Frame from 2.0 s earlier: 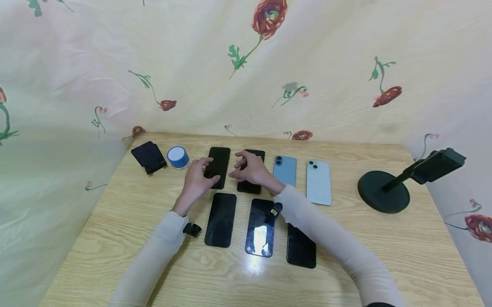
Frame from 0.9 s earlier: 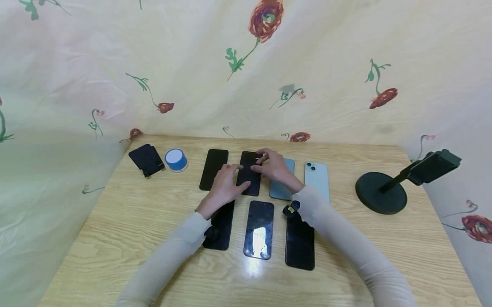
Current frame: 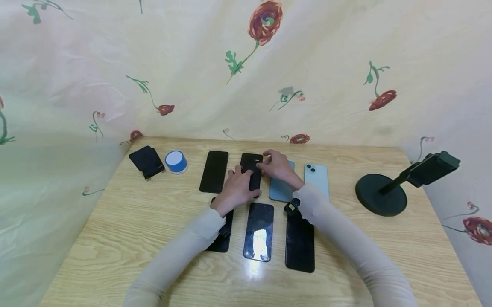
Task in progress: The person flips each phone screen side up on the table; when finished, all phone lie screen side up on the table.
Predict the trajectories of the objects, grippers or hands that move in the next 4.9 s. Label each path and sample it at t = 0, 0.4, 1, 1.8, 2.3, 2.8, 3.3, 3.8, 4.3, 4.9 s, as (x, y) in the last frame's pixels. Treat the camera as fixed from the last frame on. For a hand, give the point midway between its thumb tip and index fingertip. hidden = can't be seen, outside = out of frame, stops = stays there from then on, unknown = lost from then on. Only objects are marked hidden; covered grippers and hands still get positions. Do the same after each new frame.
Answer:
left hand: (264, 181) (266, 181) (266, 181) (266, 181) (266, 178) (266, 176) (264, 173) (264, 171) (259, 168) (251, 168)
right hand: (268, 159) (268, 159) (267, 161) (267, 160) (268, 158) (271, 156) (269, 155) (264, 163) (262, 168) (262, 169)

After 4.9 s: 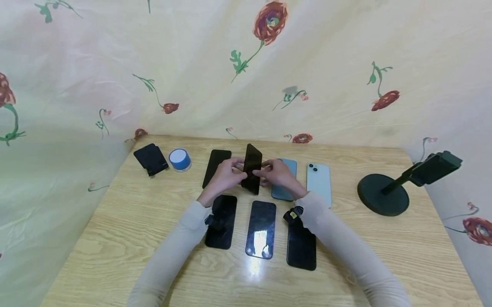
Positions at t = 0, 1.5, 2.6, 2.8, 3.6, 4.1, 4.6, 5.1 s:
left hand: (254, 167) (250, 176) (257, 174) (266, 173) (293, 183) (301, 188) stops
right hand: (265, 168) (267, 171) (280, 172) (287, 171) (304, 166) stops

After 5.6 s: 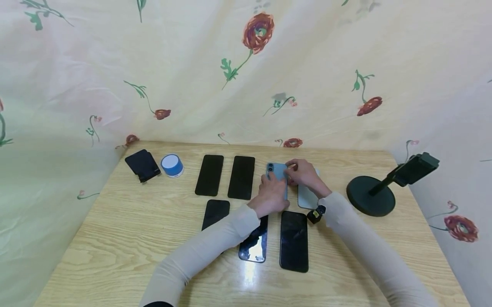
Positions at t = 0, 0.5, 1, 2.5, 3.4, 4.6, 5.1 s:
left hand: (295, 193) (295, 189) (295, 185) (281, 176) (276, 182) (277, 183) (280, 183)
right hand: (294, 168) (294, 167) (296, 166) (288, 178) (291, 180) stops

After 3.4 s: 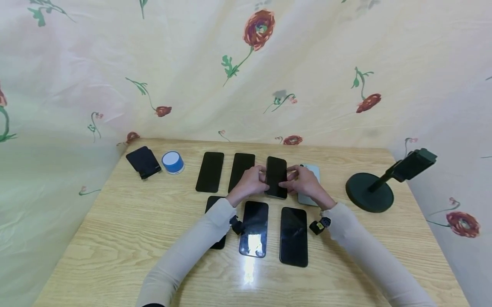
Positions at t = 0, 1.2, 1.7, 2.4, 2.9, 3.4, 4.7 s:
left hand: (276, 179) (277, 180) (280, 180) (298, 182) (314, 185) (322, 188) (328, 194)
right hand: (291, 177) (293, 176) (294, 177) (306, 174) (317, 171) (325, 169) (325, 169)

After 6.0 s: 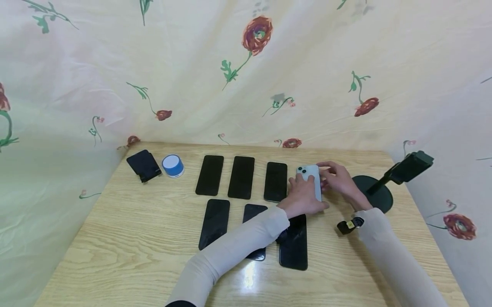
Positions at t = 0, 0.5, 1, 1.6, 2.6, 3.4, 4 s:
left hand: (329, 192) (329, 190) (326, 185) (322, 179) (308, 184) stops
right hand: (327, 167) (329, 169) (326, 172) (321, 179) (321, 182) (325, 183) (326, 183)

